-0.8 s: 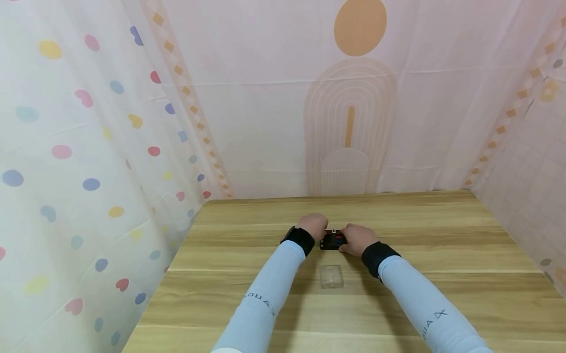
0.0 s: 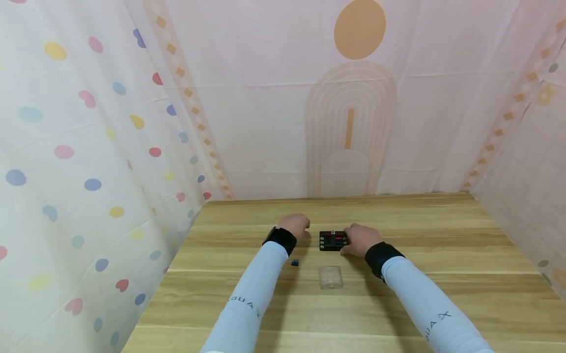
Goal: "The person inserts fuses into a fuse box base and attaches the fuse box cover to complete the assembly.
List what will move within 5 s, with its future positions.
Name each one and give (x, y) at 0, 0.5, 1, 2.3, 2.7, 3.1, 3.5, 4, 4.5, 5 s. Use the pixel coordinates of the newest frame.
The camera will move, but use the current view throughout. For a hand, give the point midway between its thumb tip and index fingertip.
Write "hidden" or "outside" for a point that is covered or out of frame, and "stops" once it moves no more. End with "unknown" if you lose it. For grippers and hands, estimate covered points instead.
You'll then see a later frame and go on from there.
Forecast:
left hand: (295, 231) (288, 232) (286, 236) (284, 249) (286, 258) (284, 264) stops

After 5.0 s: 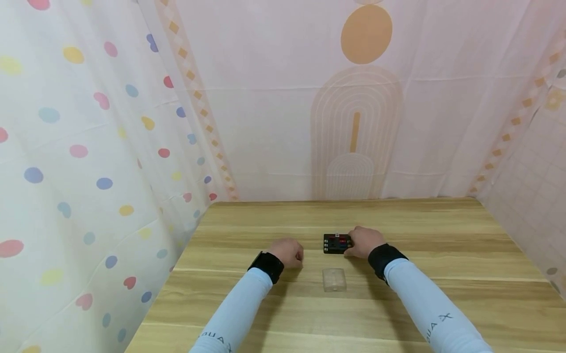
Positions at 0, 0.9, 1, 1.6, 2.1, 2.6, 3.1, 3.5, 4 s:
small blue blade fuse: hidden (300, 261) (300, 261) (301, 260) (301, 260) (302, 259) (304, 252) (308, 246) (313, 241)
left hand: (288, 264) (286, 261) (286, 262) (287, 262) (287, 262) (287, 261) (290, 253) (293, 246) (299, 243)

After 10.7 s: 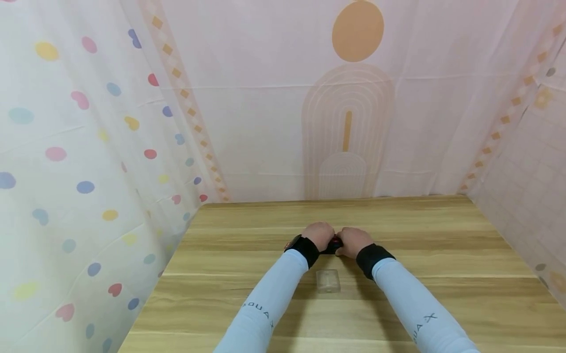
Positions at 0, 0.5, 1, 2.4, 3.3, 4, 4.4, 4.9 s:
left hand: (313, 241) (308, 242) (300, 239) (288, 241) (279, 246) (269, 252) (267, 255) (261, 262)

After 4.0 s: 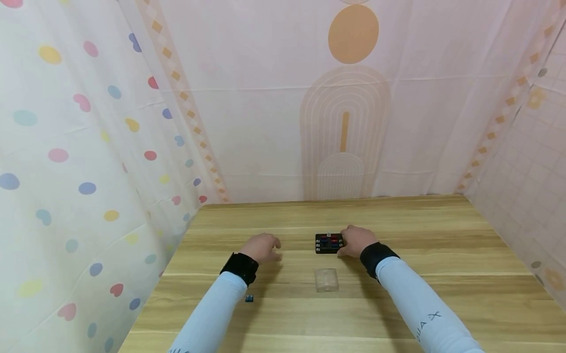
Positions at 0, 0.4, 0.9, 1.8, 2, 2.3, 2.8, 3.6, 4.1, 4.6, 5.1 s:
left hand: (268, 252) (265, 255) (260, 262) (249, 276) (246, 282) (244, 288) (242, 294) (240, 295) (242, 293) stops

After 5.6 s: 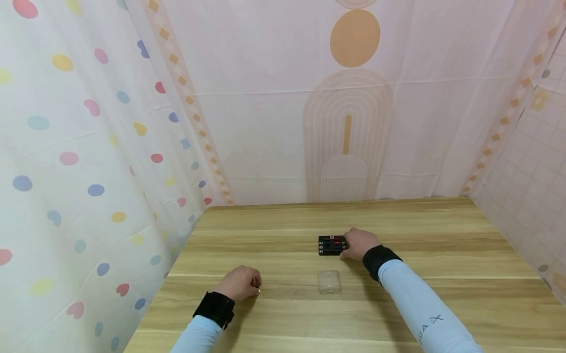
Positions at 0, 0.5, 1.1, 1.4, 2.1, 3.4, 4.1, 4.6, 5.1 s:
small blue blade fuse: (257, 289) (258, 287) (262, 275) (266, 270) (278, 256) (299, 241) (313, 238) (321, 236) (327, 238)
left hand: (246, 288) (247, 289) (252, 276) (255, 270) (265, 257) (284, 241) (299, 239) (307, 236) (313, 238)

